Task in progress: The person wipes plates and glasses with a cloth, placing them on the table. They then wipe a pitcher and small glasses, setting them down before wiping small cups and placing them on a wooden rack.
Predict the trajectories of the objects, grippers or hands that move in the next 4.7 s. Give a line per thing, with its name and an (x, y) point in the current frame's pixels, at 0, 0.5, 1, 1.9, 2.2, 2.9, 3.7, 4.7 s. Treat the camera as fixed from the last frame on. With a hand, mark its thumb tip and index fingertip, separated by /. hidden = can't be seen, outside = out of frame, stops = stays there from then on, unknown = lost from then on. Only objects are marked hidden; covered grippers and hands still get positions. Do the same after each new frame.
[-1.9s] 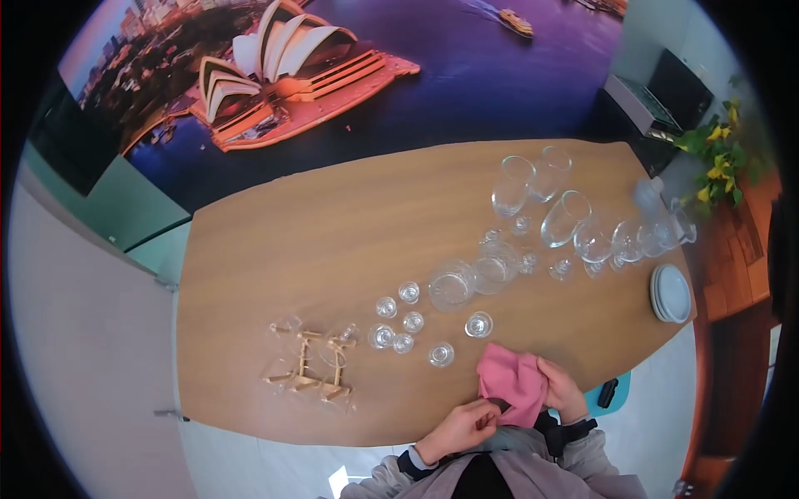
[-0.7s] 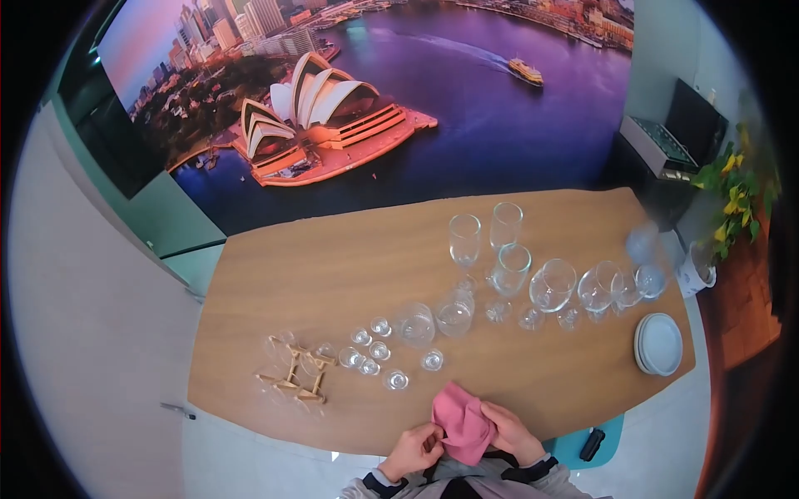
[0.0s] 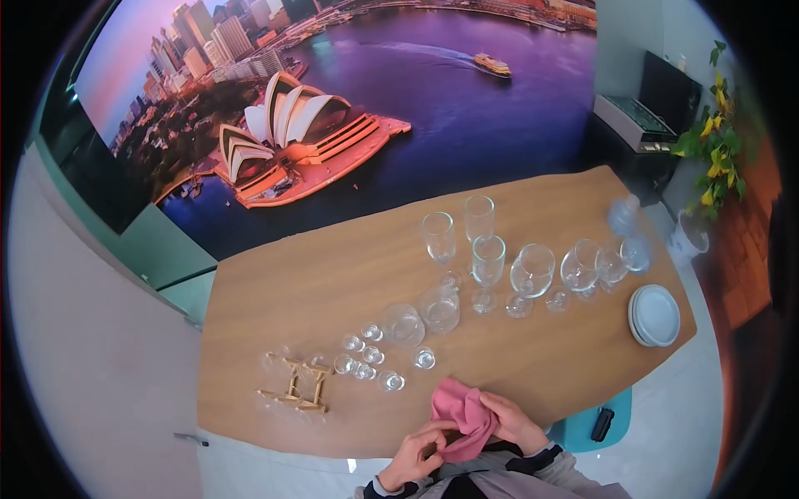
left hand: (442, 453)/(440, 447) (447, 456)/(449, 450) (447, 441)/(447, 434) (447, 434)/(436, 433) stops

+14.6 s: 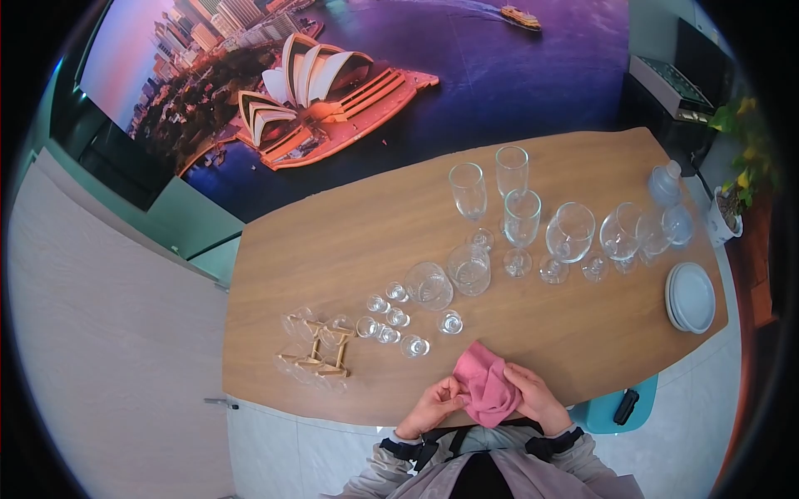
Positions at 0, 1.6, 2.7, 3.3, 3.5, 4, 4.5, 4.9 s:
pink cloth: (487, 383) (487, 384) (486, 385) (485, 386) (486, 386) (482, 381) (555, 336) (528, 337)
left hand: (465, 399)/(452, 401) (464, 399)/(454, 399) (464, 396)/(456, 398) (463, 396)/(458, 398) (464, 398)/(458, 400) (465, 398)/(455, 399) (452, 406)/(441, 405) (419, 363)/(411, 343)

